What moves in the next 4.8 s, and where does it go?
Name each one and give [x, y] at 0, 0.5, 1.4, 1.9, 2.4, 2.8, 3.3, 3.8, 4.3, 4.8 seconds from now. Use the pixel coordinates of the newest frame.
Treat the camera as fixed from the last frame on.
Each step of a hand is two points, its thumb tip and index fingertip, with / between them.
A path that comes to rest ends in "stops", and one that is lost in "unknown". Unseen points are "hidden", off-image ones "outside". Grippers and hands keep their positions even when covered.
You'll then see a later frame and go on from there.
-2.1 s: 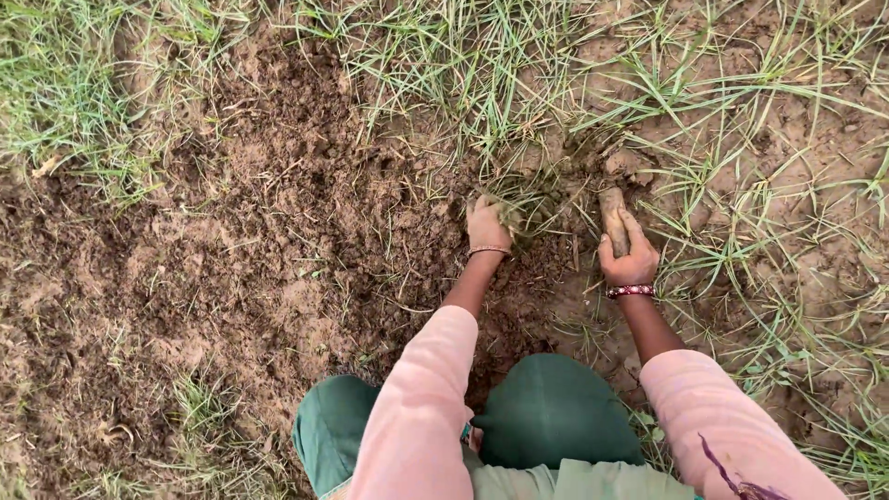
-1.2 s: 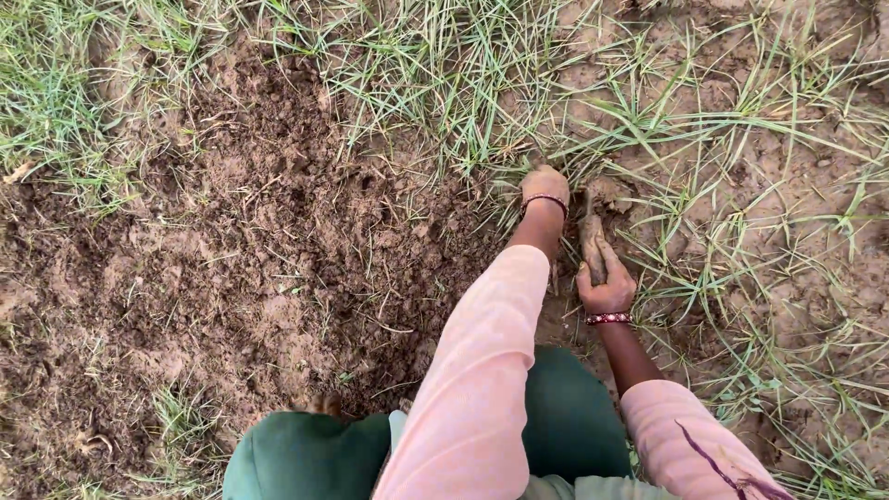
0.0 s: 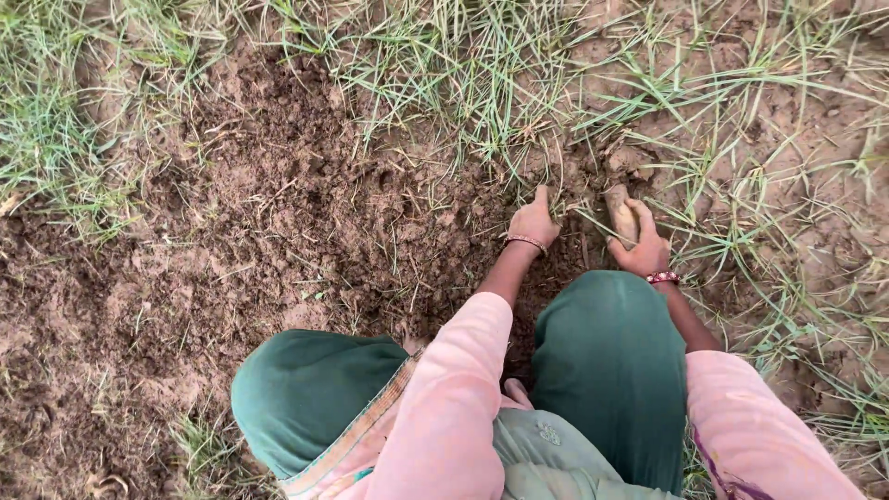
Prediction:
muddy wooden-handled hand hoe: [617, 196] [820, 355] [724, 262] [683, 253] [696, 358] [701, 252] [785, 133] [535, 131] [495, 116] [501, 90]
small bunch of muddy weeds: [553, 206] [554, 161] [534, 171] [534, 174] [535, 176] [538, 176] [571, 171] [237, 275] hidden hidden
left hand: [560, 220]/[546, 198] [558, 180]/[554, 163] [547, 173]/[524, 169] [545, 177]/[530, 175] [546, 181]/[531, 168] [545, 184]/[529, 167] [553, 189]/[554, 165] [250, 276]/[242, 271] [248, 173]/[214, 155] [523, 81]/[473, 46]
right hand: [611, 239]/[633, 198] [777, 373]/[793, 345] [704, 302]/[700, 288] [671, 285]/[705, 279] [684, 400]/[703, 375] [677, 295]/[733, 280] [736, 197]/[765, 180] [525, 179]/[541, 141] [491, 172]/[509, 121] [504, 163]/[532, 95]

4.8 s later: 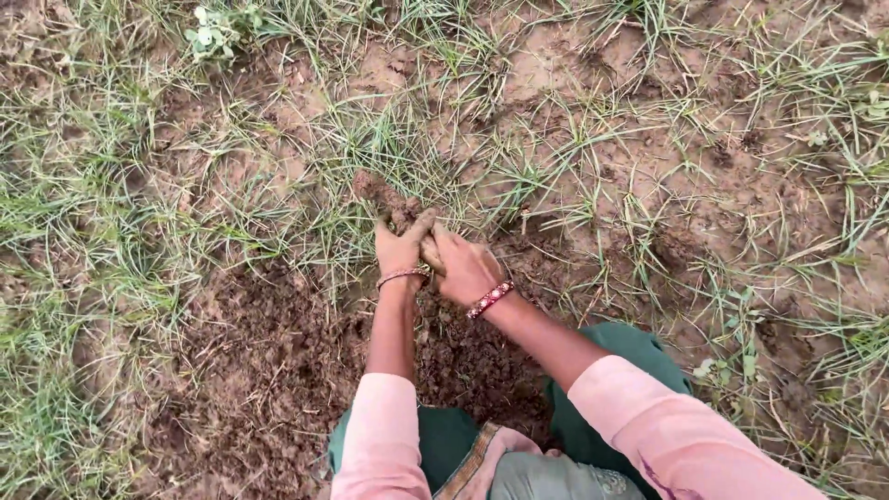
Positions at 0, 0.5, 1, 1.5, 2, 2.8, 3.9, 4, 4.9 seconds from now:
muddy wooden-handled hand hoe: [414, 229] [391, 242] [392, 213] [470, 248] [480, 235] [546, 263] [548, 248] [549, 245] [483, 241]
left hand: [426, 217]/[385, 210] [412, 227]/[369, 238] [391, 211]/[403, 206] [484, 211]/[488, 218] [472, 207]/[478, 198] [559, 245]/[548, 251] [544, 207]/[564, 223] [552, 218]/[563, 231] [462, 183]/[463, 188]
right hand: [439, 276]/[434, 223] [411, 273]/[407, 245] [391, 274]/[402, 221] [458, 299]/[485, 270] [448, 293]/[472, 266] [542, 310]/[548, 264] [527, 294]/[566, 251] [532, 293]/[569, 248] [487, 302]/[514, 248]

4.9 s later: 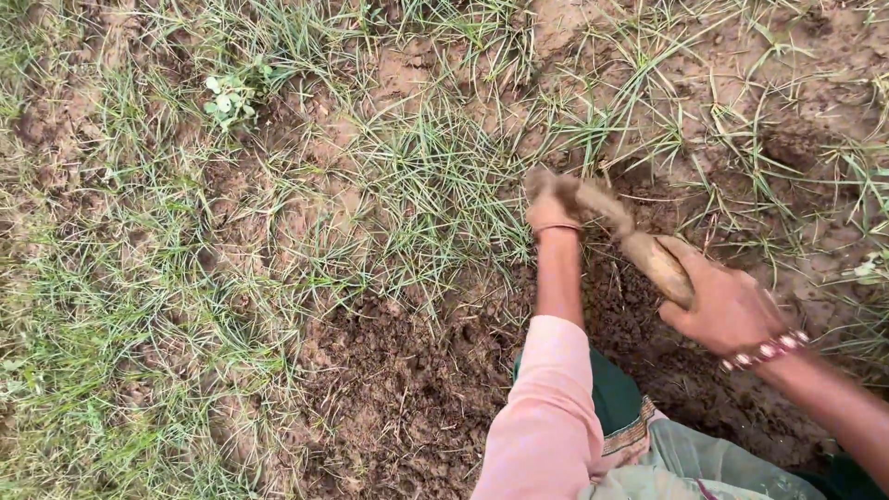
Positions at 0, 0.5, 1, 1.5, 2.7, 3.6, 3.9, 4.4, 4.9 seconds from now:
muddy wooden-handled hand hoe: [629, 239] [654, 221] [611, 243] [672, 225] [678, 186] [664, 190] [654, 190] [640, 218] [620, 197]
left hand: [554, 175]/[555, 179] [618, 168]/[636, 183] [559, 175]/[565, 170] [553, 179]/[538, 187] [644, 183]/[647, 177] [629, 165]/[617, 155] [624, 160]/[624, 161] [521, 167]/[529, 167] [601, 161]/[608, 157]
right hand: [664, 309]/[670, 236] [682, 297]/[695, 221] [650, 313]/[657, 244] [703, 299]/[715, 231] [719, 254]/[694, 211] [701, 269]/[708, 194] [686, 269]/[695, 199] [681, 288]/[684, 219] [653, 271]/[655, 204]

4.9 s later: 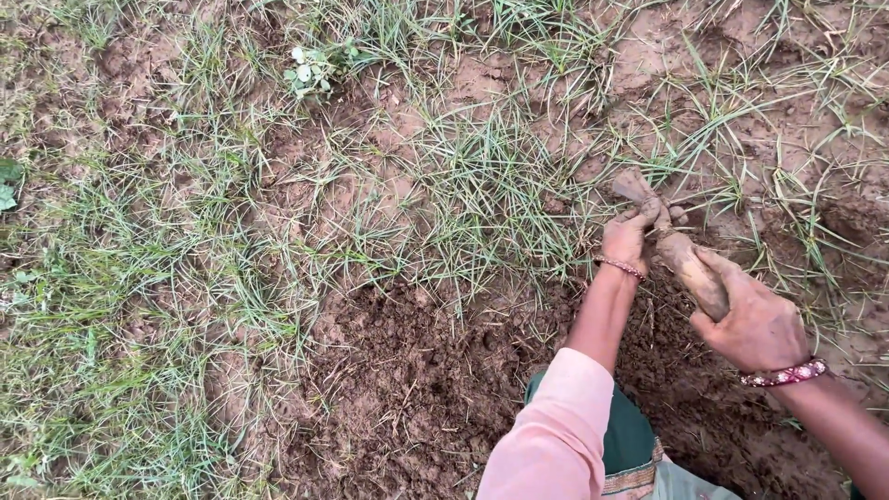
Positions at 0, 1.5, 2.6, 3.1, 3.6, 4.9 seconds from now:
muddy wooden-handled hand hoe: [668, 240] [643, 248] [674, 270] hidden hidden [671, 172]
long-bladed grass tuft: [664, 164] [664, 164] [664, 164] [664, 164] [664, 164] [633, 153]
left hand: [653, 205]/[660, 203] [623, 201]/[615, 193] [533, 191]/[526, 187] [516, 177]/[500, 175] [537, 174]/[539, 183] [630, 171]/[622, 169]
right hand: [692, 316]/[706, 251] [677, 321]/[682, 255] [709, 325]/[705, 266] unknown

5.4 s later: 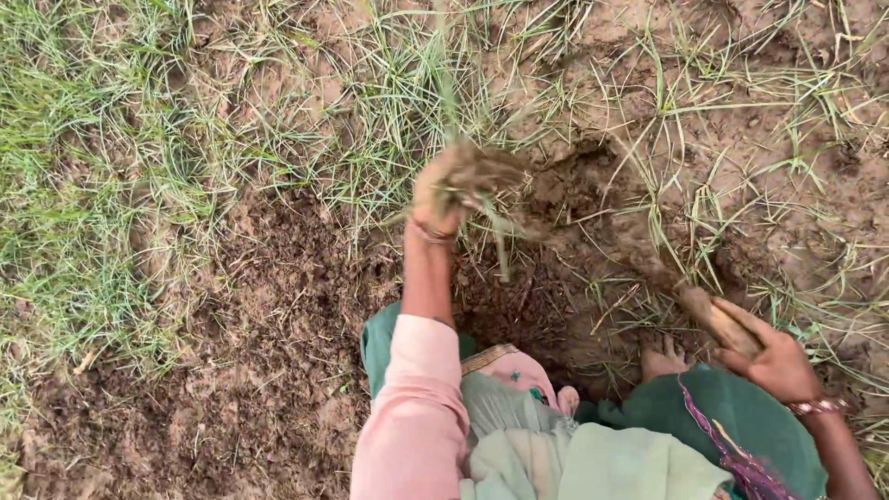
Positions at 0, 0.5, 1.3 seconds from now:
muddy wooden-handled hand hoe: [688, 296] [681, 269] [670, 227]
long-bladed grass tuft: [475, 181] [586, 173] [654, 174]
left hand: [468, 151]/[476, 162] [591, 197]/[572, 175] [638, 189]/[628, 203]

